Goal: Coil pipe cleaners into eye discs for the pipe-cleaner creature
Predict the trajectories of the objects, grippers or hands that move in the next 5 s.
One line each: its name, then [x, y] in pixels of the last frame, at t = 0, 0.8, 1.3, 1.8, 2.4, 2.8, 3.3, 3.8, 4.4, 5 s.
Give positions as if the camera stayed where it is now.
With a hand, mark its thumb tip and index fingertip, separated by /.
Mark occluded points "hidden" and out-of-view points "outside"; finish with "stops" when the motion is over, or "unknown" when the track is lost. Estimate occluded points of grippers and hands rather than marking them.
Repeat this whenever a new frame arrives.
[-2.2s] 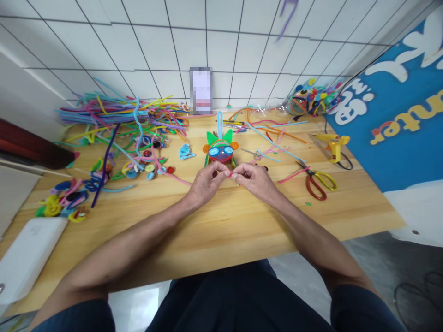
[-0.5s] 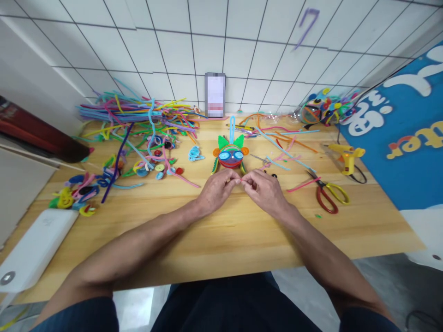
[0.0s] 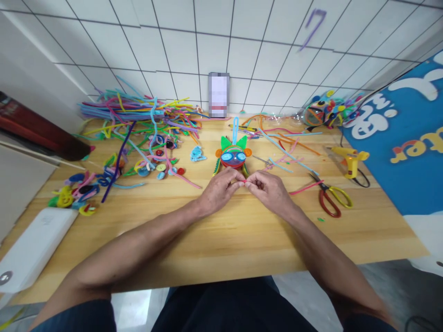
pink pipe cleaner coil: [246, 184] [245, 183] [243, 181] [243, 183] [244, 182] [240, 177] [241, 176] [243, 177] stops
left hand: [244, 183]/[243, 185] [242, 182]/[242, 185] [243, 181]/[241, 186] [239, 182]/[241, 186] [243, 181]/[241, 186] [240, 174]/[236, 180] [240, 175]/[237, 180] [242, 177]/[239, 182] stops
right hand: [248, 183]/[249, 189] [248, 184]/[248, 189] [247, 182]/[246, 186] [247, 181]/[245, 186] [247, 182]/[246, 186] [246, 180]/[241, 177] [241, 180]/[242, 173] [243, 181]/[244, 173] [242, 182]/[242, 177] [243, 181]/[241, 180]

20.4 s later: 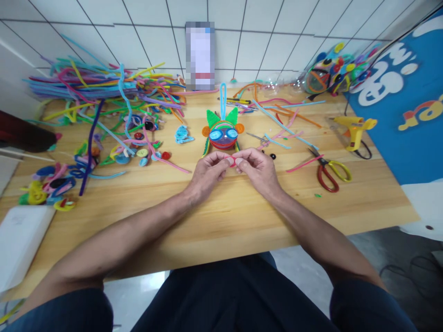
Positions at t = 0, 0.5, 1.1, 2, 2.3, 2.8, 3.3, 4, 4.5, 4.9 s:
pink pipe cleaner coil: [234, 160] [233, 161] [236, 159] [236, 160] [234, 163] [233, 162] [236, 166] [238, 170] [246, 165] [240, 165]
yellow hot glue gun: [355, 126] [355, 126] [355, 126] [355, 126] [355, 126] [355, 126] [355, 126] [355, 126] [357, 125] [324, 118]
left hand: [234, 160]/[231, 163] [233, 157]/[231, 163] [237, 159]/[232, 164] [236, 161]/[234, 166] [236, 163]/[232, 168] [232, 161]/[231, 166] [236, 164]/[232, 170] [241, 170]/[236, 176] [247, 165]/[239, 173] [241, 164]/[236, 170]
right hand: [236, 160]/[233, 159] [236, 160]/[236, 160] [236, 158]/[238, 159] [236, 162]/[235, 159] [236, 164]/[233, 161] [234, 162]/[234, 157] [235, 162]/[234, 162] [340, 160]/[339, 158] [350, 133]/[353, 132] [308, 130]/[311, 133]

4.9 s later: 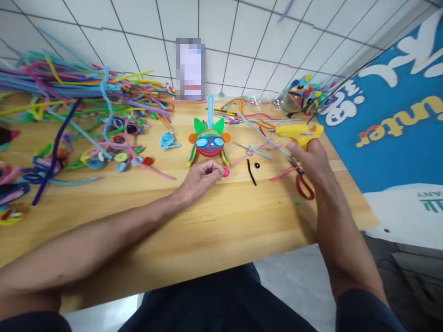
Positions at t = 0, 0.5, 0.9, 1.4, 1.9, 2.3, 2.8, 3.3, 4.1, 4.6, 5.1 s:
yellow hot glue gun: [299, 133] [264, 152] [260, 156] [259, 156] [259, 157] [262, 156] [260, 158] stops
right hand: [286, 142]/[289, 145] [258, 163]/[265, 165] [256, 166]/[260, 166] [258, 167]/[260, 166] [260, 167]/[260, 168] [259, 167]/[261, 168] [259, 168]/[258, 167] [257, 170]/[259, 169] stops

